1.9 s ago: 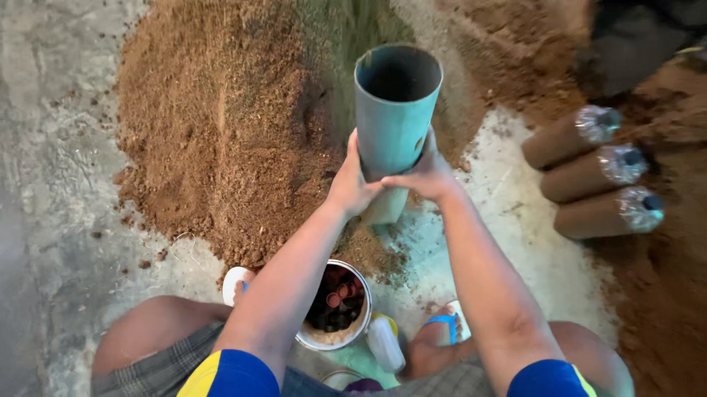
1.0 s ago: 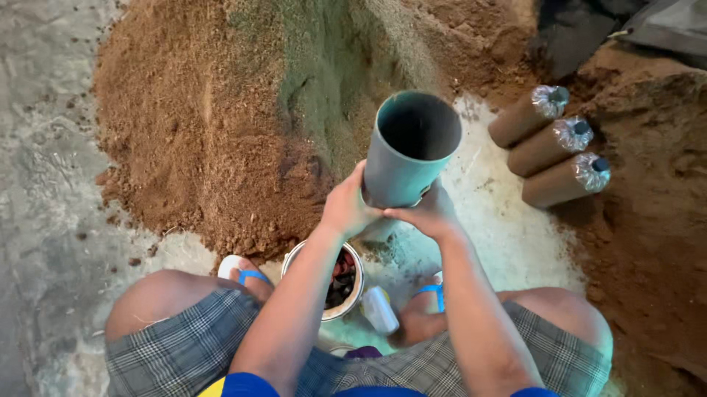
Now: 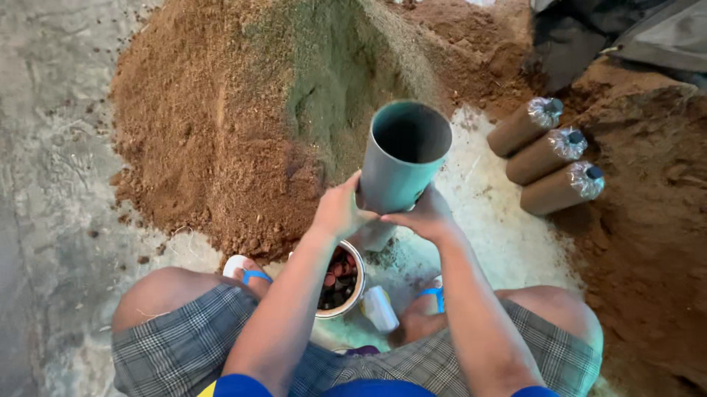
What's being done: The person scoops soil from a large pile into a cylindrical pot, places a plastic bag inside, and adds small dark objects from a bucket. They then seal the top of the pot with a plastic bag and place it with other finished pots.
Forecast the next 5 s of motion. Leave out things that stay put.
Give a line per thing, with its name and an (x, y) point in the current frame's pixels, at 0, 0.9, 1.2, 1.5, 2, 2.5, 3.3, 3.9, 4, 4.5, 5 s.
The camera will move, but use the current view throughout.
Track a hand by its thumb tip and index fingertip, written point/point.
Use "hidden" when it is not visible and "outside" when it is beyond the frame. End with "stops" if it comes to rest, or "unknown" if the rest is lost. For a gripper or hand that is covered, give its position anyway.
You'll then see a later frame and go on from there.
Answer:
grey plastic pipe: (402, 160) (389, 188) (389, 181) (393, 177) (401, 167) (434, 135) (416, 184) stops
clear plastic bag of soil: (376, 233) (372, 237) (376, 232) (377, 233) (376, 229) (379, 214) (380, 205) (380, 209) (381, 209) (390, 212) (389, 210)
left hand: (381, 219)/(363, 172) (368, 231)/(356, 191) (382, 231)/(361, 174) (385, 233)/(366, 181) (387, 232)/(369, 182) (387, 229)/(363, 181) (383, 224)/(360, 181) (366, 192)/(364, 197) (364, 194)/(361, 204) (370, 200)/(362, 214) (367, 200)/(357, 213)
right hand: (376, 216)/(407, 182) (372, 229)/(398, 183) (380, 206)/(416, 170) (388, 196)/(428, 170) (396, 192)/(441, 166) (431, 169)/(493, 143) (404, 209)/(430, 203) (402, 180)/(412, 213) (396, 202)/(409, 220) (424, 205)/(426, 218) (418, 200)/(423, 215)

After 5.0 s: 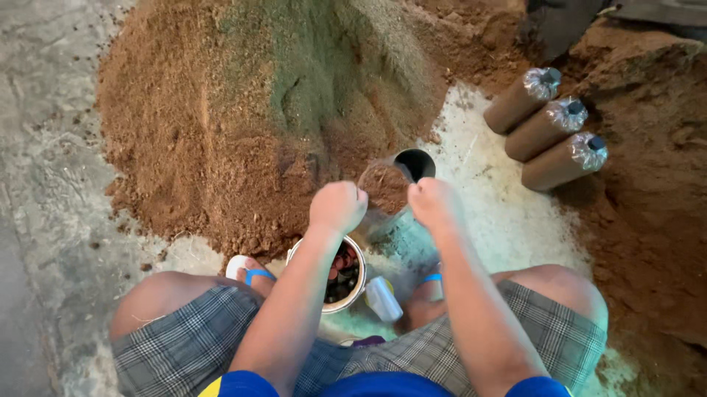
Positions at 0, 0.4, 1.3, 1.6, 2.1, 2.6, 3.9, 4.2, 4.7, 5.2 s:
clear plastic bag of soil: (382, 198) (380, 202) (373, 215) (378, 218) (383, 197) (370, 205) (375, 210) (378, 204) (365, 198) (380, 204)
left hand: (359, 190)/(350, 205) (360, 198)/(351, 207) (361, 238)/(347, 190) (369, 235)/(361, 197) (373, 202)/(356, 168) (349, 170)/(341, 155) (340, 160)/(349, 172) (343, 162)/(348, 170) (364, 173)/(364, 167) (374, 197)/(370, 191)
right hand: (412, 186)/(418, 200) (411, 187)/(416, 199) (377, 238)/(389, 201) (375, 243)/(391, 195) (372, 207)/(395, 169) (354, 184)/(367, 159) (335, 158)/(355, 164) (344, 155)/(356, 159) (372, 162)/(375, 159) (390, 189)/(406, 194)

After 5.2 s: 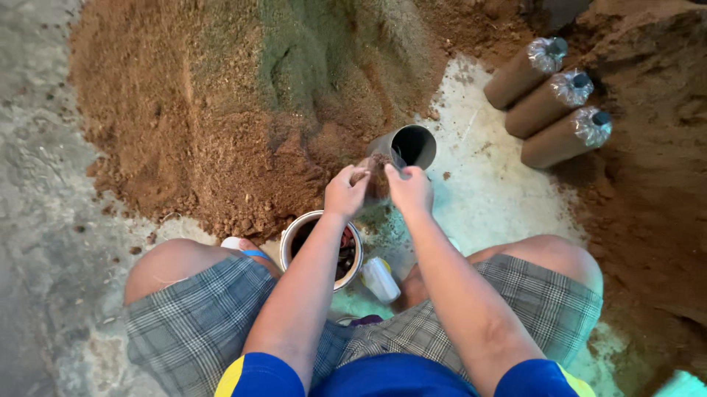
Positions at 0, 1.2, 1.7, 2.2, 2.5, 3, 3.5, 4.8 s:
left hand: (370, 175)/(365, 169) (356, 172)/(355, 180) (354, 187)/(349, 182) (353, 188)/(350, 177) (367, 202)/(349, 169) (373, 219)/(375, 160) (389, 202)/(378, 170) (370, 183)/(369, 186)
right hand: (386, 167)/(402, 172) (397, 167)/(401, 180) (394, 178)/(404, 190) (402, 171)/(411, 184) (410, 207)/(414, 196) (367, 221)/(394, 174) (367, 210)/(388, 162) (358, 202)/(379, 174)

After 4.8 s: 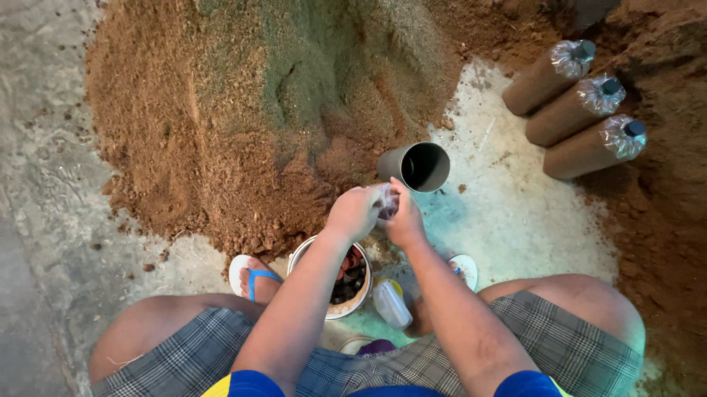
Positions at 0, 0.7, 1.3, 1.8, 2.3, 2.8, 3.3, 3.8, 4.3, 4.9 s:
left hand: (379, 205)/(377, 207) (393, 209)/(394, 203) (375, 208)/(374, 207) (387, 206)/(389, 204) (366, 183)/(369, 184) (369, 196)/(370, 187) (340, 176)/(347, 172) (378, 216)/(392, 201) (389, 220)/(392, 209) (385, 201)/(388, 196)
right hand: (367, 222)/(389, 192) (364, 212)/(385, 185) (368, 216)/(377, 187) (374, 216)/(375, 189) (382, 190)/(377, 187) (378, 203)/(375, 199) (391, 198)/(386, 199) (383, 211)/(391, 191) (379, 222)/(392, 191) (386, 216)/(385, 190)

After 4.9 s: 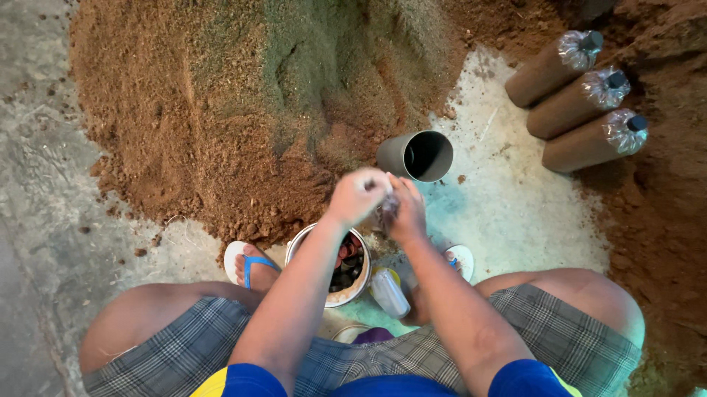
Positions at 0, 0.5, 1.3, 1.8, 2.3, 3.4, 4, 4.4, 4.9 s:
clear plastic bag of soil: (384, 210) (387, 194) (376, 197) (376, 203) stops
left hand: (388, 188)/(392, 184) (375, 164)/(386, 166) (365, 176)/(366, 175) (358, 194)/(357, 189) (317, 237)/(321, 232) (325, 219)/(330, 229) (327, 242)/(326, 244) (331, 248)/(329, 248) (322, 247)/(322, 246)
right hand: (388, 204)/(388, 178) (397, 173)/(394, 173) (383, 181)/(382, 184) (369, 207)/(382, 184) (344, 210)/(344, 207) (329, 262)/(333, 256) (326, 262)/(332, 260) (336, 255)/(340, 258) (324, 240)/(323, 250)

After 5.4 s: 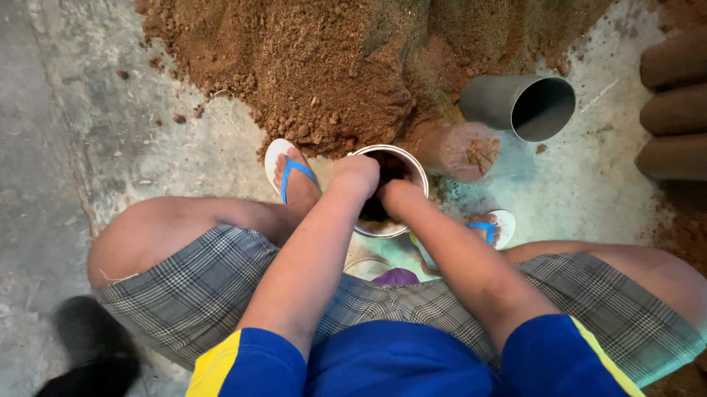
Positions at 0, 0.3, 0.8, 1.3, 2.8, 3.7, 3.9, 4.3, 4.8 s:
clear plastic bag of soil: (458, 150) (458, 150) (458, 150) (458, 150) (471, 160) (474, 164) (478, 161) stops
small dark plastic ring: hidden hidden hidden (387, 175) (497, 167) (506, 160) (512, 156) (517, 152) (513, 150)
left hand: (363, 166)/(363, 172) (366, 173)/(365, 174) (372, 193)/(368, 181) (387, 189)/(388, 184) (483, 172)/(496, 141) (496, 161)/(492, 150) (495, 157)/(489, 148) stops
right hand: (385, 199)/(383, 203) (382, 191)/(386, 198) (386, 187)/(374, 186) (399, 175)/(390, 164) (484, 157)/(481, 152) (491, 156)/(488, 155) (506, 159)/(503, 139) (513, 146)/(514, 141) (509, 148)/(516, 126)

